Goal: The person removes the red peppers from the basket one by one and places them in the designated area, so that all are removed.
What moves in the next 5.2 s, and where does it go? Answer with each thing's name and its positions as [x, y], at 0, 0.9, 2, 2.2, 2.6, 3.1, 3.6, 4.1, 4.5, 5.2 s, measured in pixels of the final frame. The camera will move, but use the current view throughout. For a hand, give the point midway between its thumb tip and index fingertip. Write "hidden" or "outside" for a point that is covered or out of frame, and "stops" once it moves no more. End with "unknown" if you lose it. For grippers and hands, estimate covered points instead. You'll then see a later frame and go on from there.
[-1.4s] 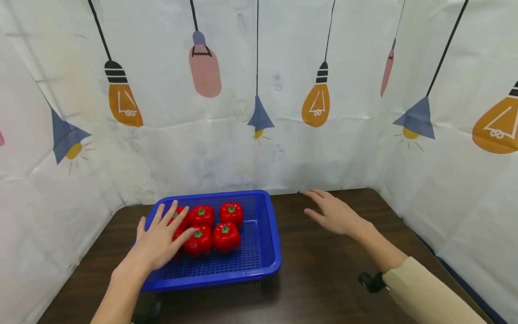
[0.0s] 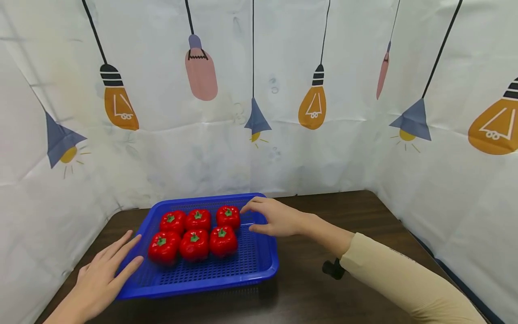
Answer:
red bell pepper: [223, 241] [223, 241] [223, 242] [222, 242] [223, 243] [225, 243] [231, 234] [244, 222] [258, 212] [281, 202]
left hand: [131, 249] [127, 265] stops
right hand: [237, 224] [215, 242] [212, 244] [211, 245] [211, 245] [214, 247] [221, 237] [235, 223] [250, 213] [275, 203]

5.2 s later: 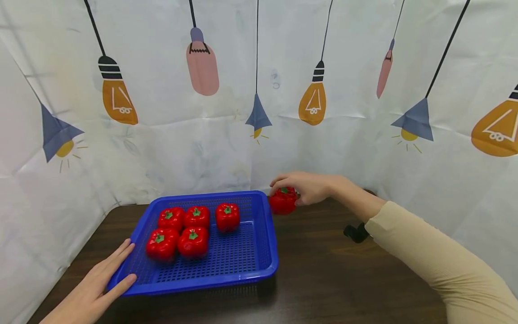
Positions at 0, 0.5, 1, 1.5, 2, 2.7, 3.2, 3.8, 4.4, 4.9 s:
red bell pepper: [282, 201] [290, 207] [291, 215] stops
right hand: [276, 201] [283, 209] [283, 216] [282, 216] [280, 208] [255, 201] [227, 214] [217, 222] stops

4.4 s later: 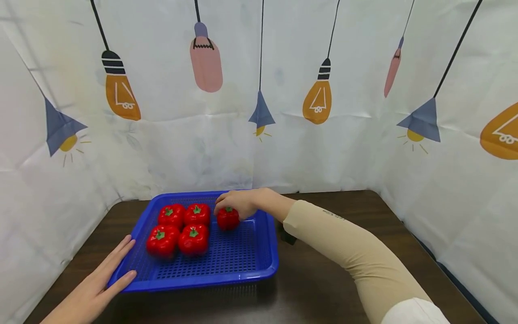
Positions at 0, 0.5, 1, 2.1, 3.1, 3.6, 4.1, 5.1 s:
red bell pepper: [228, 217] [228, 217] [228, 218] [245, 200] [280, 191] [299, 194] [311, 201] [313, 212]
right hand: [219, 218] [218, 218] [218, 218] [237, 201] [274, 194] [294, 198] [306, 204] [306, 213]

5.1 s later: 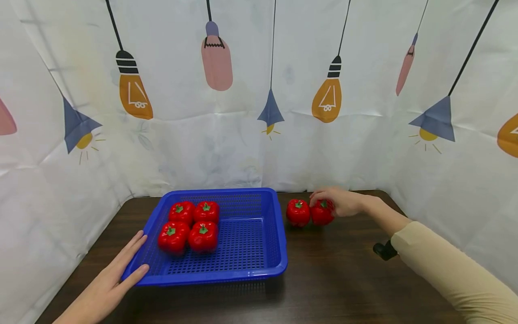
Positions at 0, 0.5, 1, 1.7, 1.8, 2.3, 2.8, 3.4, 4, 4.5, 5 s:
right hand: [315, 212] [317, 216] [315, 210] [292, 195] [286, 194] [253, 203] [216, 224] [195, 239] [192, 245] [192, 247] [197, 245]

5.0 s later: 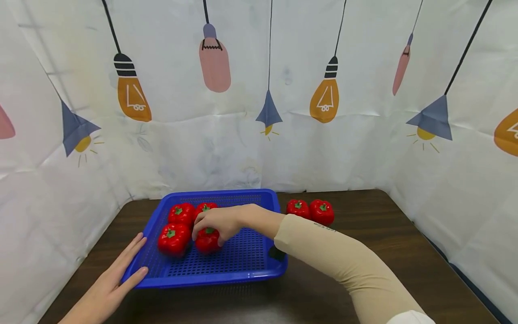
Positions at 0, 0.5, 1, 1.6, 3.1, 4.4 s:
red bell pepper: [209, 239] [214, 230] [225, 224] [260, 207] [337, 194] [345, 211]
right hand: [197, 246] [202, 235] [215, 229] [251, 211] [330, 196] [340, 211]

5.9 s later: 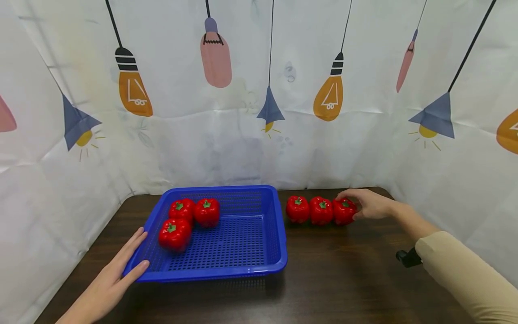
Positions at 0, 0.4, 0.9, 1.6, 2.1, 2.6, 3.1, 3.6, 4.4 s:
right hand: [339, 210] [329, 197] [298, 182] [239, 191] [211, 209] [199, 218] [195, 216] [195, 217] [197, 220]

